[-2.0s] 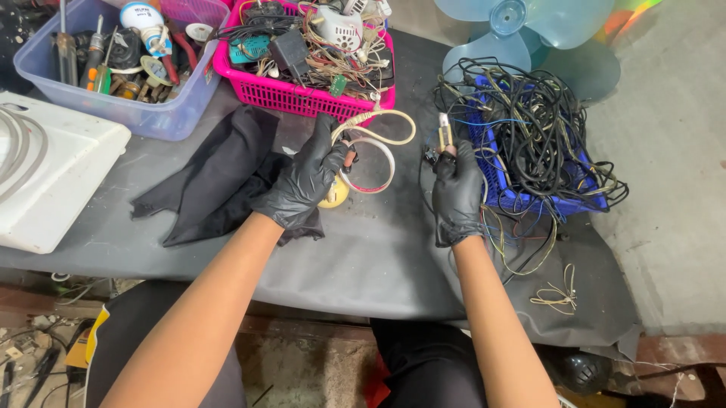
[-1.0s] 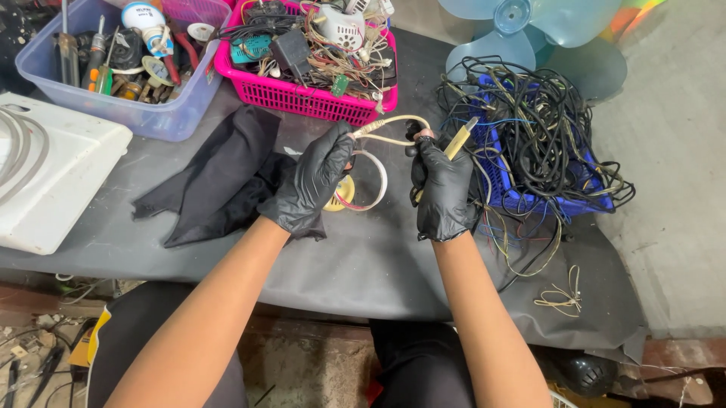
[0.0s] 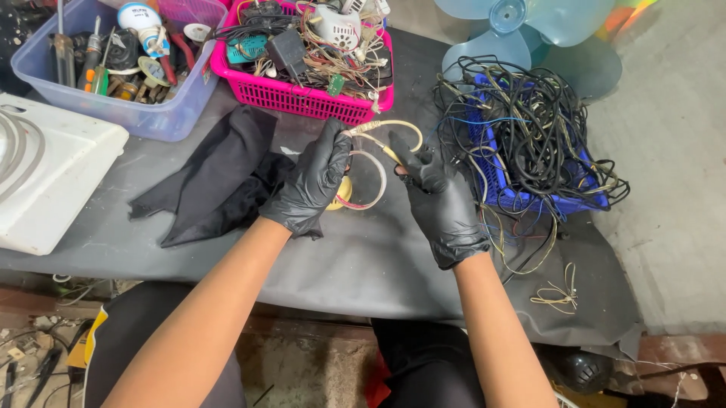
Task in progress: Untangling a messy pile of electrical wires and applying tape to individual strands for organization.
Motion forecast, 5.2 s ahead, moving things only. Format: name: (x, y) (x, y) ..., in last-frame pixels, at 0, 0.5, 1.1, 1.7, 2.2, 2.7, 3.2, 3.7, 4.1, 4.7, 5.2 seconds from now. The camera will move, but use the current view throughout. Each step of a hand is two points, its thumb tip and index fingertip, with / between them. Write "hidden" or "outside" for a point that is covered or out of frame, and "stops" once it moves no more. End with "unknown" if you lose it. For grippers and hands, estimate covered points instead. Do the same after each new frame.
thin roll of tape: (358, 180) (358, 182) (360, 181) (358, 183) (359, 184) (360, 188) (359, 186) (362, 185) (394, 181) (401, 177) (401, 177)
yellow utility knife: (396, 160) (387, 158) (380, 156) (424, 161) (390, 159) (408, 165) (420, 169) (466, 200) stops
left hand: (351, 157)/(342, 127) (352, 141)/(347, 123) (350, 142)/(350, 129) (347, 142)/(348, 130) (352, 144)/(349, 128) (357, 149)/(353, 127) (357, 145)/(352, 125) (356, 146)/(352, 128) (347, 142)/(354, 131) (349, 146)/(351, 128) (366, 147)/(368, 126)
right hand: (394, 173)/(391, 159) (396, 168)/(392, 150) (391, 168)/(383, 161) (422, 172)/(424, 154) (402, 170)/(395, 151) (392, 184)/(383, 156) (420, 179)/(419, 159) (373, 191)/(374, 182) (409, 183)/(408, 180) (397, 167)/(420, 117) (393, 158)/(391, 131)

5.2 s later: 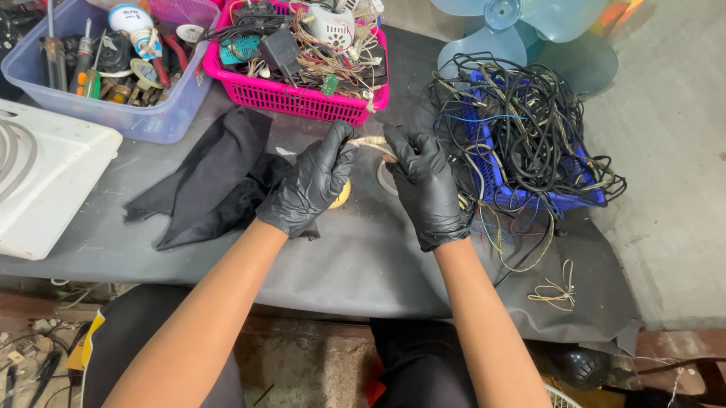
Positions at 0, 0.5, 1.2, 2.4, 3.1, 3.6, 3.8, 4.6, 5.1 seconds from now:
yellow egg-shaped device with cream cord: (340, 193) (369, 148) (346, 191) (341, 195) (345, 194) (338, 184) (344, 181) (322, 135) outside
left hand: (361, 146)/(362, 125) (372, 161)/(374, 133) (378, 148)/(378, 135) (373, 147)/(376, 136) (376, 154)/(381, 144) (369, 168)/(364, 149) (356, 157)/(360, 158) (324, 103)/(324, 98) (260, 69)/outside
right hand: (387, 157)/(384, 130) (383, 153)/(380, 132) (386, 153)/(385, 140) (389, 151)/(390, 135) (389, 156)/(381, 138) (392, 152)/(393, 135) (394, 146)/(394, 131) (299, 162)/(340, 95) outside

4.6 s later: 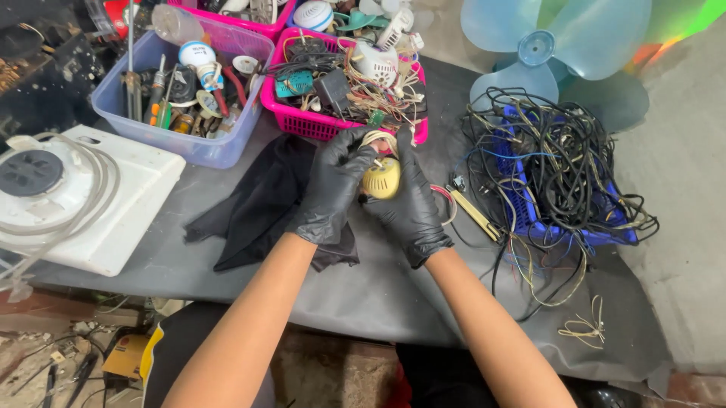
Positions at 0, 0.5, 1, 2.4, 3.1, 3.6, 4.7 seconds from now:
yellow egg-shaped device with cream cord: (381, 178) (338, 20) (301, 31) (361, 53) stops
tangled pile of black wires: (559, 168) (559, 168) (559, 168) (559, 168) (559, 168) (526, 109) (546, 138)
left hand: (377, 141)/(377, 136) (325, 109)/(298, 42) (301, 100)/(274, 35) (313, 103)/(287, 33) (473, 148)/(495, 86) (550, 174)/(582, 127) (575, 201)/(592, 174)
right hand: (349, 195)/(391, 134) (325, 44)/outside (290, 43)/(292, 23) (340, 65)/(355, 18) (477, 111)/(507, 65) (554, 140)/(561, 130) (673, 170)/(700, 171)

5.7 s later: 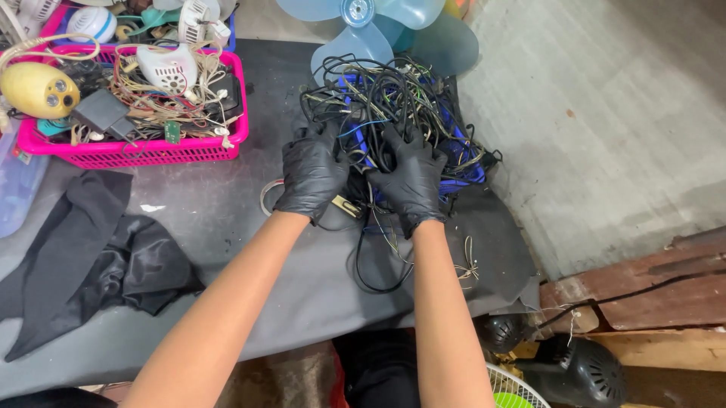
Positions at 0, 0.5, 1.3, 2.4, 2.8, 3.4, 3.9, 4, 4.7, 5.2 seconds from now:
thin blue wire: (361, 125) (361, 109) (372, 137) (348, 78) (353, 90) (358, 115) (364, 127) (364, 127) (353, 153) (348, 145)
left hand: (343, 154)/(338, 127) (351, 109)/(355, 118) (358, 145)/(361, 153) (312, 98)/(321, 102) (323, 105)/(332, 111) (345, 127)/(347, 118) (345, 119)/(345, 112) (341, 119)/(343, 112) (337, 140)/(338, 134) (326, 126)/(323, 122)
right hand: (367, 174)/(385, 132) (373, 157)/(389, 136) (383, 121)/(376, 123) (354, 133)/(393, 93) (335, 143)/(341, 130) (330, 153)/(346, 131) (326, 149)/(341, 127) (325, 149)/(340, 129) (411, 126)/(393, 124) (403, 124)/(391, 120)

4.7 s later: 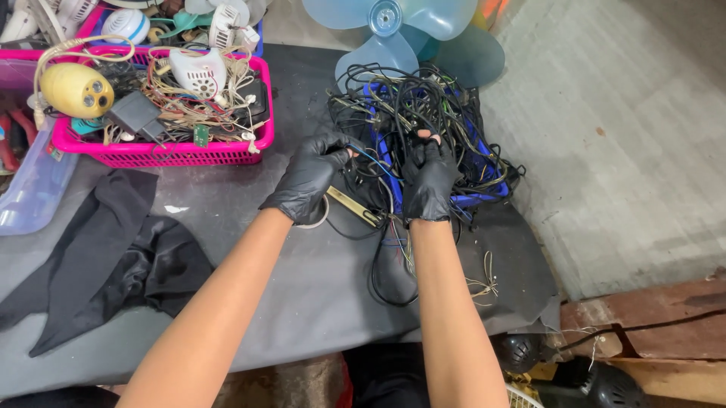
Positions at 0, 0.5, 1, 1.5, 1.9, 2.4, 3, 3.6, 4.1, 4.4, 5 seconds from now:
thin blue wire: (375, 161) (371, 152) (373, 173) (376, 197) (376, 197) hidden hidden (395, 141) (401, 140) (405, 139) (411, 134)
left hand: (361, 147)/(363, 141) (351, 133)/(348, 129) (419, 126)/(418, 149) (411, 138)/(409, 139) (416, 118)/(418, 120) (408, 145)/(410, 150) (363, 113)/(364, 103) (403, 165)/(403, 120) (393, 160)/(413, 127) (402, 181)/(407, 174) (421, 162)/(410, 161)
right hand: (436, 136)/(418, 133) (428, 134)/(417, 129) (409, 134)/(414, 120) (388, 151)/(395, 140) (407, 147)/(401, 136) (410, 131)/(405, 136) (395, 147)/(399, 130) (388, 159)/(386, 143) (393, 162)/(387, 155) (451, 156)/(462, 143) (430, 159)/(432, 152)

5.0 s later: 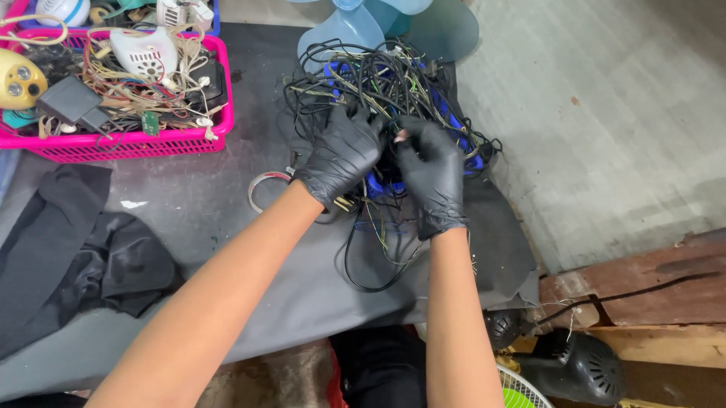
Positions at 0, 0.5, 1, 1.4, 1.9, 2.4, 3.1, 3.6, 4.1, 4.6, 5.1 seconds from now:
thin blue wire: (368, 109) (373, 104) (328, 124) (339, 114) (358, 95) stops
beige cable with colored wire ends: hidden hidden (375, 127) (390, 97) (381, 73) (396, 72) (349, 99) (331, 98) (347, 109) (347, 111) (337, 113)
left hand: (389, 140)/(378, 140) (373, 134)/(378, 129) (348, 138)/(363, 112) (381, 148)/(384, 134) (321, 80)/(325, 79) (392, 165)/(388, 140) (381, 134)/(379, 130) (346, 94)/(344, 100) (412, 174)/(398, 132) (399, 147)/(386, 129) (367, 126)/(369, 126)
right hand: (396, 137)/(397, 128) (364, 163)/(374, 157) (411, 128)/(412, 121) (412, 111)/(419, 110) (390, 160)/(391, 148) (393, 131)/(400, 125) (408, 160)/(398, 141) (375, 167)/(384, 146) (389, 147)/(394, 136) (383, 148)/(386, 148) (360, 173)/(377, 152)

